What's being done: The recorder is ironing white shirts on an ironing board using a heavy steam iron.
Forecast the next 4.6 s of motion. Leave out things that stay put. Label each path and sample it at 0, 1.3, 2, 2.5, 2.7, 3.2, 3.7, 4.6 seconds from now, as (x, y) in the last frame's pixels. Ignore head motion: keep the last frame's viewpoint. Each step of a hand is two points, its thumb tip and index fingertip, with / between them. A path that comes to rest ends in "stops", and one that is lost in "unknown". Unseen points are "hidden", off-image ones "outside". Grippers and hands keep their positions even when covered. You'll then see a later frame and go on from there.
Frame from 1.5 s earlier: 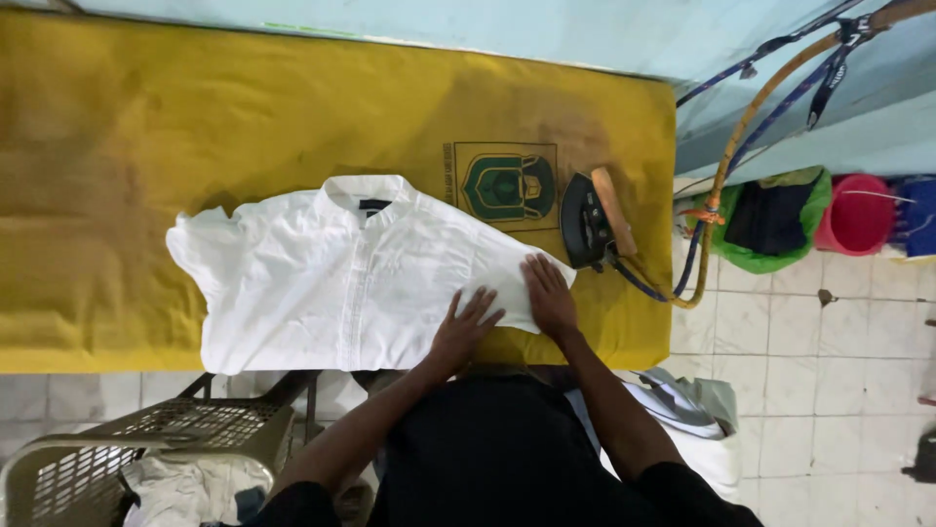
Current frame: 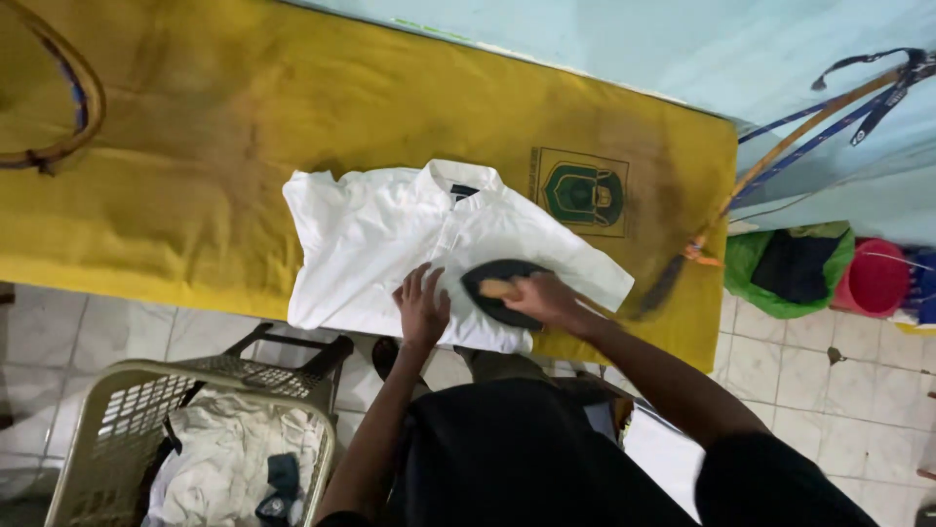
white short-sleeved shirt: (436, 261) (436, 261) (436, 261) (436, 261) (436, 261) (473, 293) (485, 301) (456, 337)
black steam iron with wooden handle: (505, 291) (586, 288) (607, 302) (623, 267) (647, 205) (624, 177) stops
left hand: (447, 295)/(447, 271) (453, 294)/(459, 271) (465, 293)/(473, 271) (512, 346)/(527, 326) (520, 356)/(536, 344) (559, 374)/(572, 366) (405, 276)/(383, 258) (360, 311)/(354, 312)
right hand: (506, 293)/(516, 283) (592, 290)/(612, 290) (627, 292)/(634, 283) (644, 245)/(658, 256) (644, 223)/(659, 194) (660, 293)/(666, 287) (499, 270)/(486, 255) (372, 298)/(354, 302)

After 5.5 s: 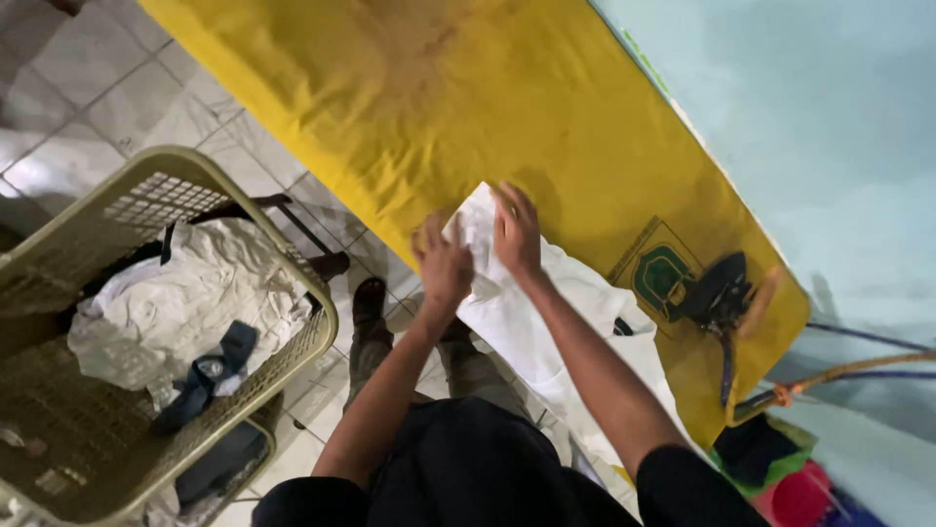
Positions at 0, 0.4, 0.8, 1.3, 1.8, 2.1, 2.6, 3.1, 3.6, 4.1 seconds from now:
white short-sleeved shirt: (563, 340) (583, 340) stops
black steam iron with wooden handle: (727, 296) (727, 296) (727, 296) (748, 298) (675, 314) (536, 327) (558, 288) (576, 223) (480, 233) (457, 279)
left hand: (468, 253)/(459, 222) (515, 236)/(518, 200) (523, 236)/(524, 203) (497, 241)/(477, 203) (509, 231)/(479, 212) (502, 216)/(483, 202) (491, 210)/(477, 199) (488, 204)/(476, 200) (381, 229)/(378, 216) (378, 274)/(380, 263)
right hand: (496, 212)/(487, 193) (591, 302)/(596, 282) (652, 294)/(664, 280) (763, 308)/(778, 312) (691, 313)/(689, 326) (539, 348)/(552, 340) (574, 288)/(582, 281) (576, 216)/(590, 235) (484, 239)/(500, 240) (450, 290)/(465, 280)

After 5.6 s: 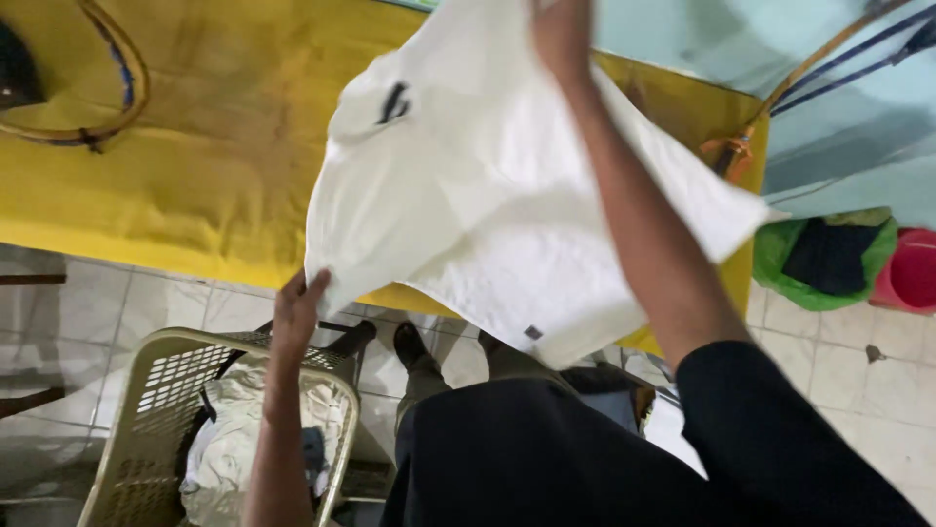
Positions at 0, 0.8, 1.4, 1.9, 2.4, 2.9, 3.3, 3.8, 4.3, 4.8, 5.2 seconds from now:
white short-sleeved shirt: (490, 190) (456, 128) (470, 45) (469, 184) (473, 189) (473, 189) (473, 189) (433, 196) (416, 206) (419, 216) (454, 191)
black steam iron with wooden handle: hidden hidden hidden (645, 145) (645, 145) (645, 145) (644, 153) (625, 253) (345, 256) (484, 260) (580, 268)
left hand: (330, 274)/(330, 275) (240, 80)/(238, 63) (239, 125)/(236, 135) (313, 276)/(307, 289) (454, 258)/(440, 227) (545, 278)/(549, 242) (337, 232)/(303, 227) (296, 251)/(288, 254) (293, 274)/(289, 280) (289, 268)/(286, 274) (304, 247)/(302, 253)
right hand: (528, 37)/(548, 12) (703, 94)/(701, 103) (755, 143)/(769, 131) (616, 282)/(629, 273) (489, 261)/(484, 242) (661, 159)/(679, 139) (643, 133)/(658, 141) (640, 239)/(643, 255) (339, 246)/(354, 239) (484, 251)/(493, 245) (589, 276)/(585, 257)

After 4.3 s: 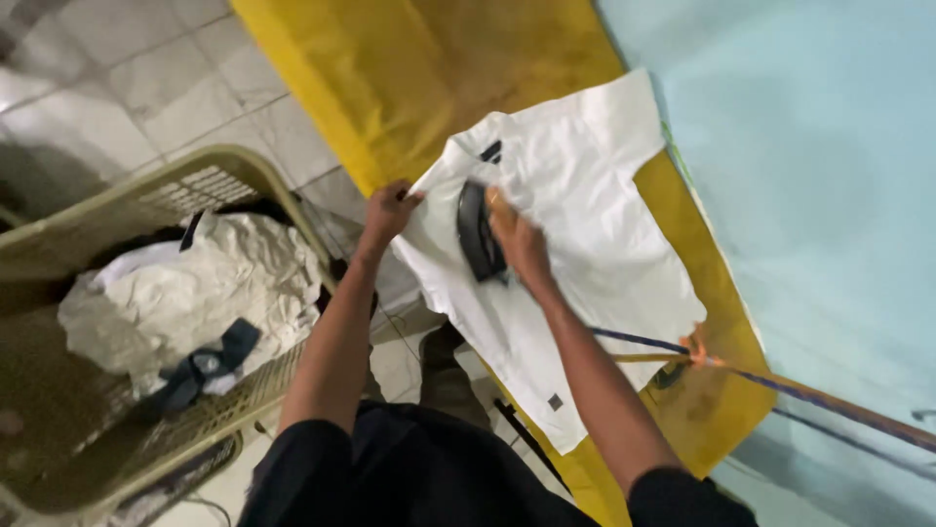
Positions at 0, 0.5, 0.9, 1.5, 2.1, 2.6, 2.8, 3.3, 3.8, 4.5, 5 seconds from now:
white short-sleeved shirt: (563, 242) (550, 246) (592, 254) (588, 248) (569, 244) (581, 253) (581, 253) (581, 253) (603, 267) (616, 256) (606, 253)
black steam iron with wooden handle: (484, 230) (566, 327) (621, 396) (589, 388) (507, 307) (522, 265) (589, 358) (688, 385) (655, 166) (692, 298) (735, 238)
left hand: (425, 199)/(413, 198) (424, 190)/(414, 191) (456, 189)/(446, 189) (452, 184)/(443, 186) (421, 216)/(418, 189) (441, 248)/(446, 228) (472, 242)/(482, 221) (512, 176)/(487, 139) (516, 146)/(492, 133) (573, 139)/(555, 102) (563, 104)/(551, 94)
right hand: (495, 223)/(504, 224) (578, 325)/(584, 322) (625, 410)/(633, 393) (589, 403)/(589, 400) (502, 326)/(515, 321) (530, 256)/(536, 267) (603, 357)/(607, 362) (706, 385)/(696, 403) (671, 153)/(666, 162) (705, 305)/(703, 305) (745, 239)/(743, 253)

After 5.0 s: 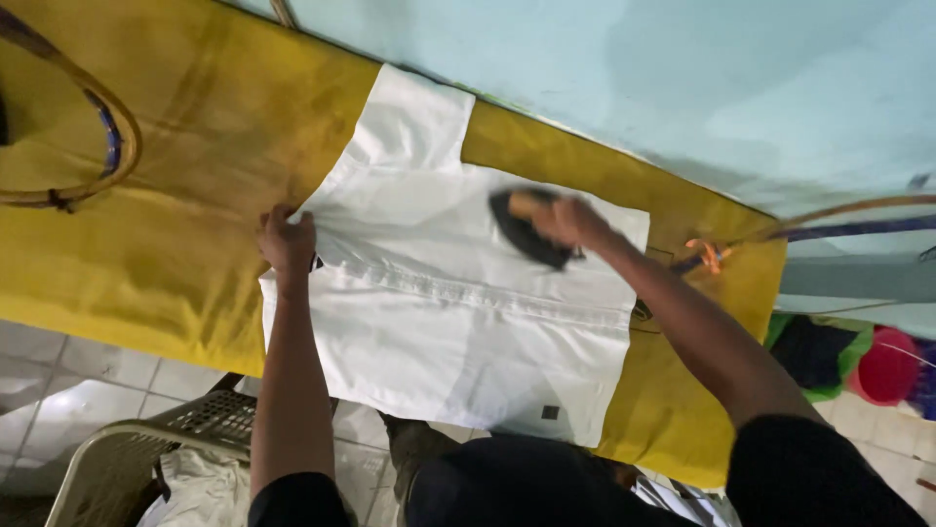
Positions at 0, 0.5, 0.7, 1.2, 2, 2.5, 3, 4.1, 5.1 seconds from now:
white short-sleeved shirt: (461, 290) (449, 307) (446, 306) (449, 297) (440, 308) (453, 305) (453, 305) (377, 509) outside
black steam iron with wooden handle: (531, 224) (569, 237) (577, 280) (514, 274) (389, 278) (338, 257) (609, 254) (674, 321) (674, 321)
left hand: (309, 211)/(292, 211) (341, 148)/(332, 155) (339, 149)/(331, 156) (285, 280)/(273, 282) (261, 282)/(255, 281) (254, 316)/(226, 312) (303, 336)/(260, 330) outside (721, 433)/(734, 426)
right hand: (533, 227)/(549, 230) (578, 237)/(587, 241) (587, 281)/(600, 288) (534, 287)/(537, 273) (406, 278)/(409, 266) (334, 246)/(357, 240) (617, 233)/(623, 236) (508, 459)/(506, 438) outside

